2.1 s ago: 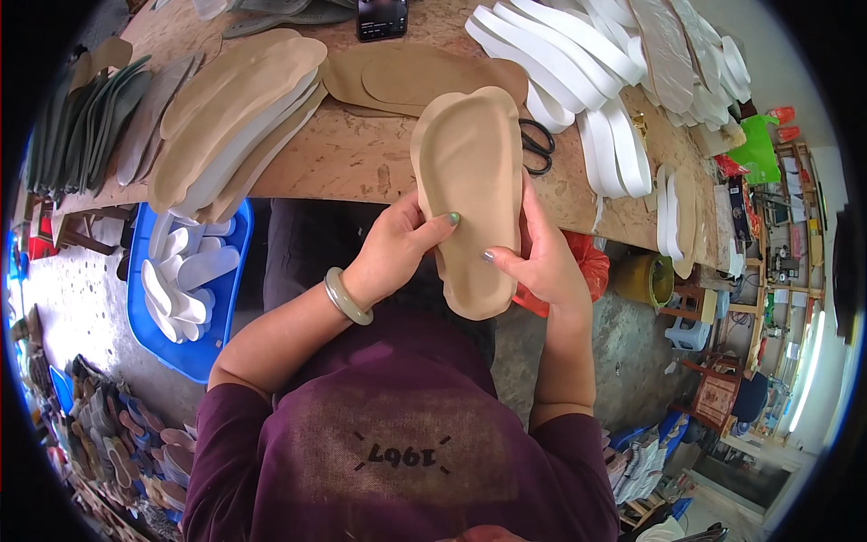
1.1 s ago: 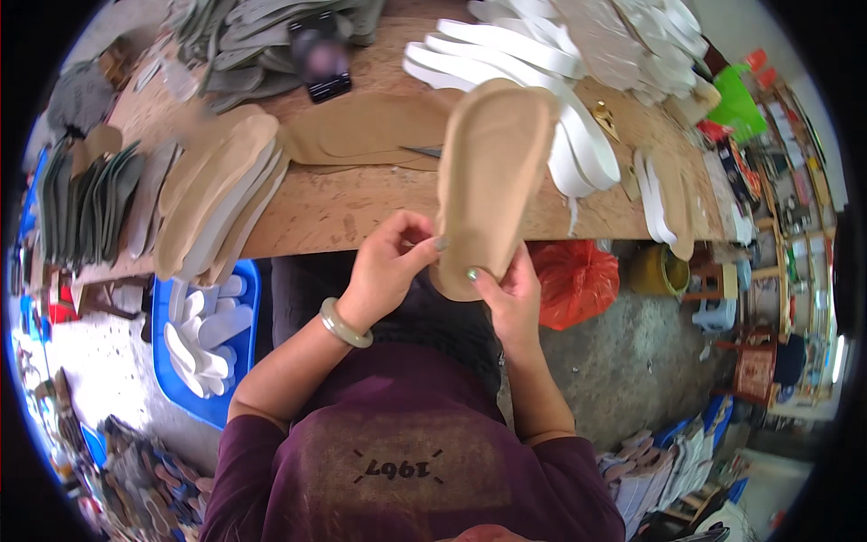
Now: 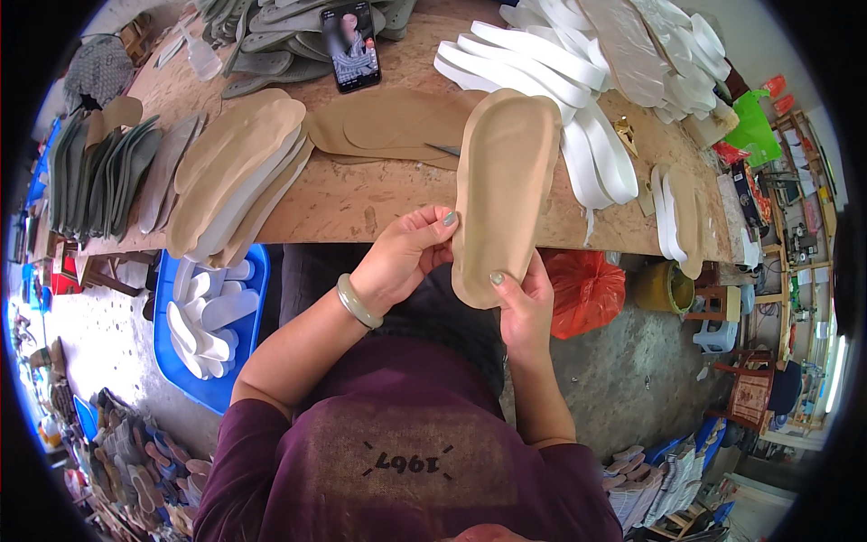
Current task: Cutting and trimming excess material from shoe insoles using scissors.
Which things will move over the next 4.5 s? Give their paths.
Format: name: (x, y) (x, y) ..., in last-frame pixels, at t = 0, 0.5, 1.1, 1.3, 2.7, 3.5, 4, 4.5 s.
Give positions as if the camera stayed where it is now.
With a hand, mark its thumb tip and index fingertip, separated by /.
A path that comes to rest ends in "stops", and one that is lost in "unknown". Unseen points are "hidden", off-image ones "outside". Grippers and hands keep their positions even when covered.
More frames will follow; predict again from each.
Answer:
tan-covered white insole: (503, 194) (502, 192) (508, 175) (692, 209) (684, 213) stops
tan-covered white insole: (230, 168) (230, 168) (230, 168) (230, 168) (230, 168) (229, 180) (386, 213) (394, 207)
black-handled scissors: (450, 150) (450, 150) (450, 150) (450, 150) (450, 150) (450, 150) (450, 150) (480, 158)
left hand: (448, 215)/(457, 223) (448, 219)/(453, 228) (455, 269)/(455, 269) (448, 280)/(448, 279) (187, 532)/outside (265, 344)/(282, 321) (391, 303)/(386, 266) (384, 251)/(392, 224)
right hand: (496, 273)/(508, 232) (490, 273)/(507, 234) (562, 276)/(580, 242) (717, 279)/(726, 271) (638, 155)/(650, 128) (272, 184)/(241, 175) (424, 244)/(411, 219) (522, 175)/(502, 144)

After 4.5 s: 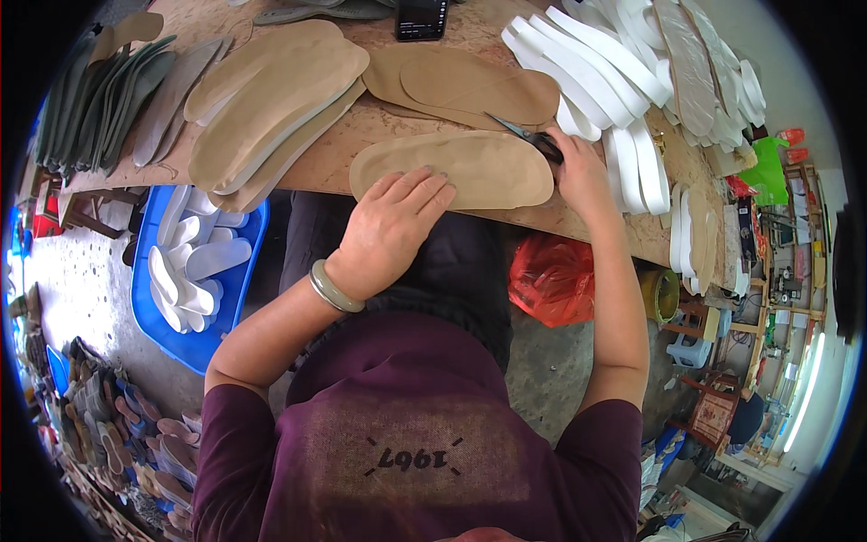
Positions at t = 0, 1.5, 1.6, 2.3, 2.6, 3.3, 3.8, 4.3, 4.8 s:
tan-covered white insole: (452, 171) (431, 168) (433, 167) (432, 165) (434, 167) (433, 165) (432, 167) (428, 164) (426, 164)
black-handled scissors: (530, 138) (512, 174) (500, 187) (518, 166) (504, 153) (519, 126) (499, 129) (489, 103) (465, 121)
left hand: (428, 215)/(445, 188) (451, 218)/(466, 191) stops
right hand: (564, 164)/(554, 130) (493, 185)/(489, 154) (487, 194)/(482, 164) (488, 165)/(485, 139) (480, 159)/(477, 135) (484, 134)/(482, 111) (467, 137)/(467, 108) (455, 111)/(453, 93) (439, 127)/(436, 106)

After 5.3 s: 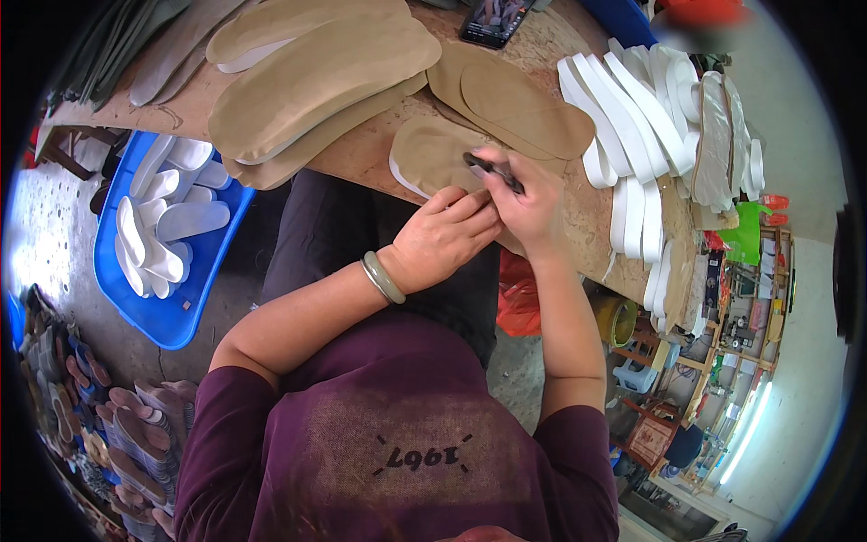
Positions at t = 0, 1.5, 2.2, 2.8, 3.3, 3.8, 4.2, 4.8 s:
tan-covered white insole: (466, 179) (476, 193) (475, 189) (476, 192) (461, 199) (460, 201) (494, 217) (508, 217)
black-handled scissors: (496, 171) (541, 198) (590, 180) (597, 179) (503, 180) (530, 203) (613, 201) (624, 210)
left hand: (477, 242)/(495, 221) (477, 247)/(497, 227) (478, 240)/(502, 220) (481, 258)/(505, 223) (491, 255)/(513, 217) (492, 260)/(511, 222) (520, 199)/(517, 165) (493, 191)/(476, 176)
right hand: (488, 166)/(484, 147) (538, 192)/(539, 178) (562, 168)/(566, 152) (583, 166)/(588, 153) (521, 192)/(517, 170) (536, 187)/(535, 169) (598, 191)/(605, 177) (604, 199)/(612, 182)

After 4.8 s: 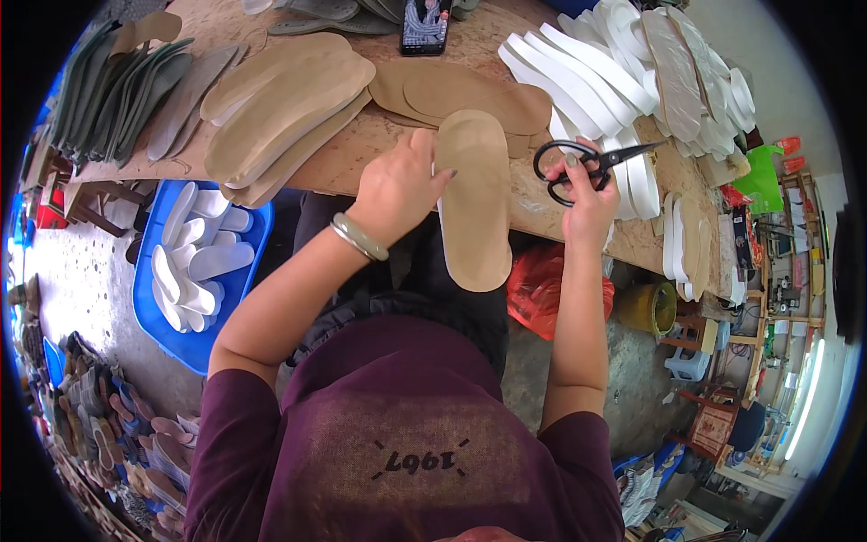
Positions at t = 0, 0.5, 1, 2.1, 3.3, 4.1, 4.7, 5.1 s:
tan-covered white insole: (474, 199) (479, 208) (479, 206) (484, 219) (445, 174) (438, 163) (448, 162) (452, 161)
black-handled scissors: (593, 164) (476, 164) (495, 154) (533, 115) (452, 178) (430, 142) (458, 155) (505, 110)
left hand: (453, 178)/(434, 168) (509, 246)/(498, 183) (510, 242)/(494, 181) (512, 261)/(495, 196) (463, 244)/(469, 215) (456, 225)/(471, 199) stops
right hand: (567, 158)/(573, 140) (482, 162)/(460, 142) (500, 149)/(493, 128) (514, 124)/(517, 110) (452, 179)/(430, 159) (443, 143)/(409, 125) (453, 151)/(438, 139) (483, 117)/(479, 104)

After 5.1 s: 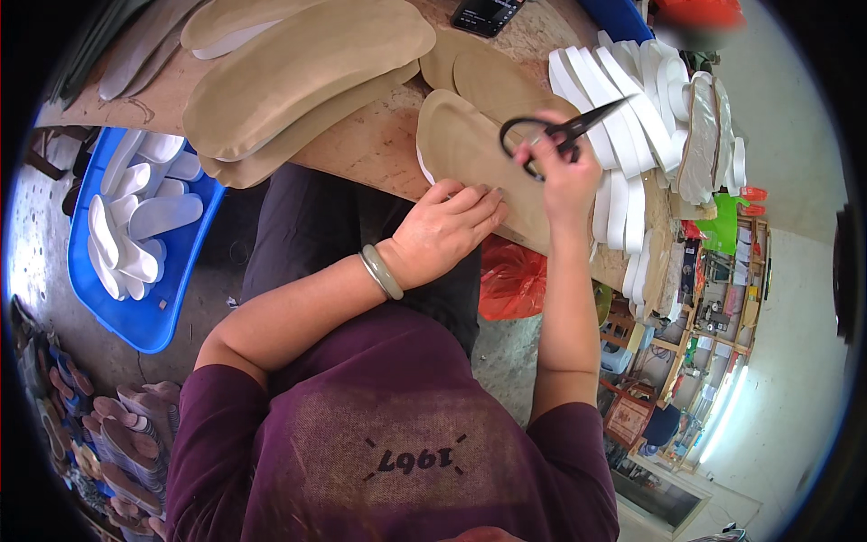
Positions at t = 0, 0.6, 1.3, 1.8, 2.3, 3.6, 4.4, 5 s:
tan-covered white insole: (484, 165) (489, 171) (485, 173) (483, 170) (473, 178) (469, 173) (506, 243) (508, 243)
black-handled scissors: (559, 135) (597, 193) (598, 194) (630, 200) (563, 196) (596, 219) (577, 225) (560, 190)
left hand: (476, 229)/(501, 208) (487, 243)/(508, 214) (494, 239)/(520, 219) (496, 243)/(523, 221) (493, 241)/(519, 219) (490, 148)/(483, 121) (503, 220)/(492, 210) (513, 301)/(528, 246)
right hand: (535, 133)/(532, 117) (574, 186)/(577, 170) (573, 177)/(580, 164) (612, 184)/(622, 173) (546, 194)/(554, 180) (583, 208)/(594, 194) (567, 224)/(578, 203) (551, 185)/(557, 170)

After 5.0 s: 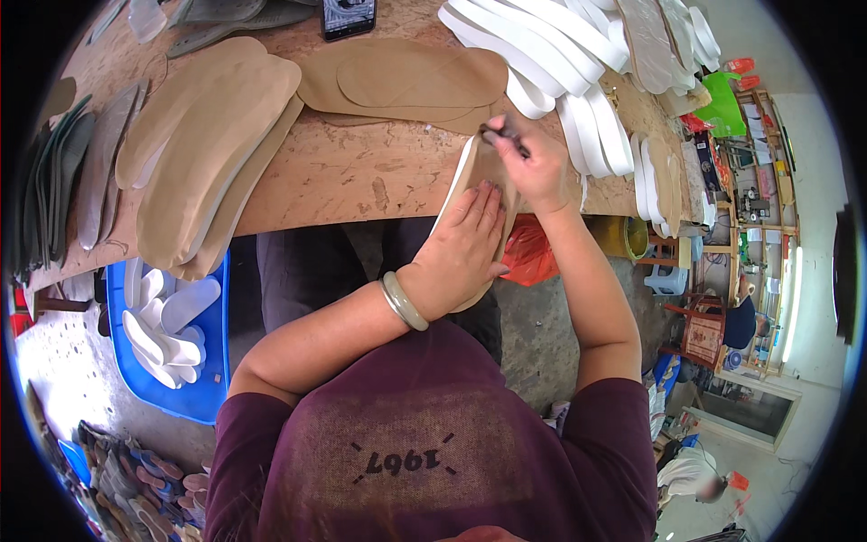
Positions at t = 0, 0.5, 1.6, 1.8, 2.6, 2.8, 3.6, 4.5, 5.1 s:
black-handled scissors: (505, 138) (537, 117) (538, 113) (569, 120) (570, 136) (551, 161) (538, 128) (567, 133) (543, 115)
right hand: (494, 138)/(492, 120) (518, 126)/(519, 104) (510, 115)/(513, 102) (555, 120)/(566, 99) (551, 130)/(560, 110) (528, 159)/(529, 142) (519, 132)/(518, 116) (548, 121)/(551, 108) (516, 118)/(512, 104)

